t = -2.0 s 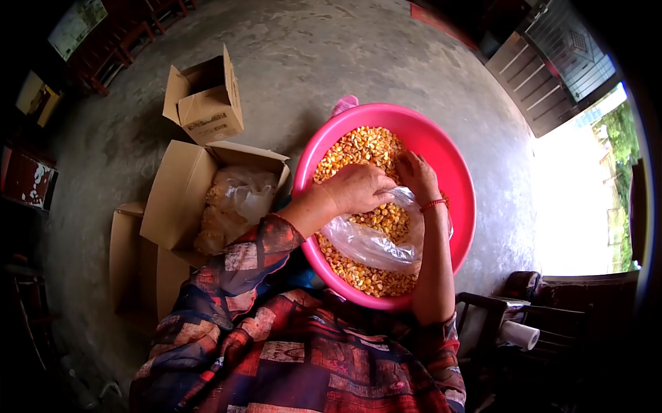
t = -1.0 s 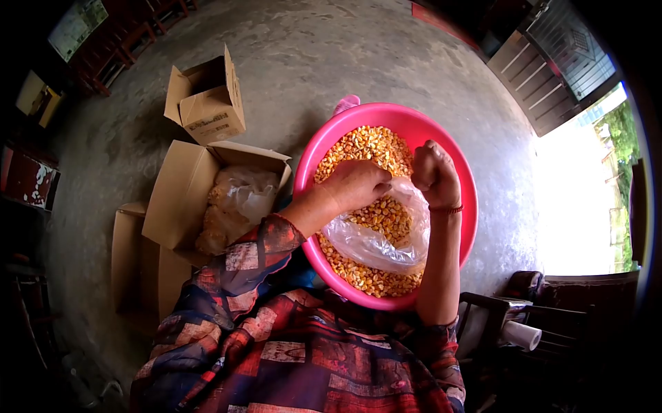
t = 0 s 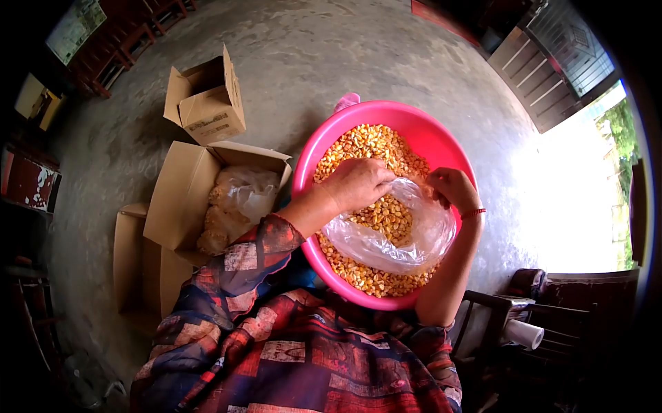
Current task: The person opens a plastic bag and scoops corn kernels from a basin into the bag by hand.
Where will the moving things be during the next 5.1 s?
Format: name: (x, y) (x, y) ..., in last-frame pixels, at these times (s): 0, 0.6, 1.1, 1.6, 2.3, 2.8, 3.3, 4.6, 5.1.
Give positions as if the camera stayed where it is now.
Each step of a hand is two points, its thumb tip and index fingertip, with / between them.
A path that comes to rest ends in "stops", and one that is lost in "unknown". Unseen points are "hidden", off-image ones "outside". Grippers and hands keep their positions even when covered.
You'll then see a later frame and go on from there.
left hand: (389, 188)/(387, 185) (389, 188)/(387, 183) (393, 180)/(395, 175) (406, 188)/(398, 182) (399, 197)/(399, 190) (402, 199)/(402, 192) (396, 200)/(397, 193) (422, 166)/(404, 168) (423, 183)/(428, 185)
right hand: (430, 180)/(429, 184) (430, 190)/(429, 186) (433, 157)/(428, 153) (395, 169)/(393, 165) (411, 163)/(409, 157) (400, 162)/(401, 158) (428, 145)/(421, 145) (426, 172)/(412, 182) (420, 155)/(421, 149)

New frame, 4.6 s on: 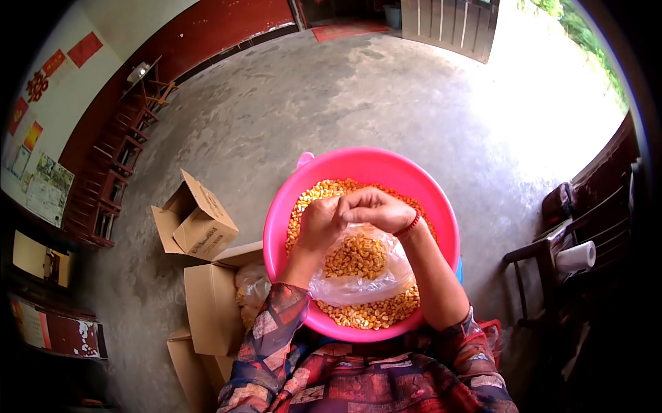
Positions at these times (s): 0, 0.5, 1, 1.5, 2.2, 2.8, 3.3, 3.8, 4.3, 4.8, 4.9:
left hand: (354, 205)/(345, 213) (366, 217)/(376, 212) (347, 205)/(351, 193) (366, 223)/(366, 209) unknown
right hand: (346, 217)/(343, 229) (363, 186)/(362, 181) (352, 202)/(354, 193) (354, 208)/(359, 198) (353, 210)/(359, 197) (352, 208)/(361, 193) (364, 185)/(367, 183) (374, 167)/(370, 171) (336, 215)/(345, 233) (357, 184)/(354, 178) (357, 191)/(352, 180)

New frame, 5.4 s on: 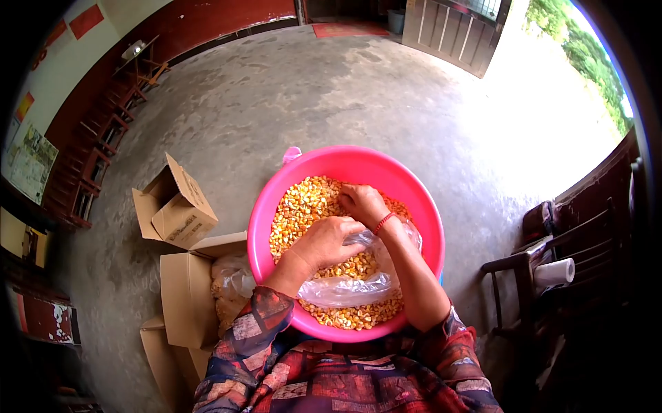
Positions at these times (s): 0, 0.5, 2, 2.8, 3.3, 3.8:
handful of corn kernels: hidden hidden hidden hidden (356, 197) (365, 183)
right hand: (343, 197)/(345, 195) (356, 177)/(349, 179) (355, 189)/(352, 178) (351, 187)/(352, 186) (347, 180)/(343, 187) (367, 166)/(356, 173)

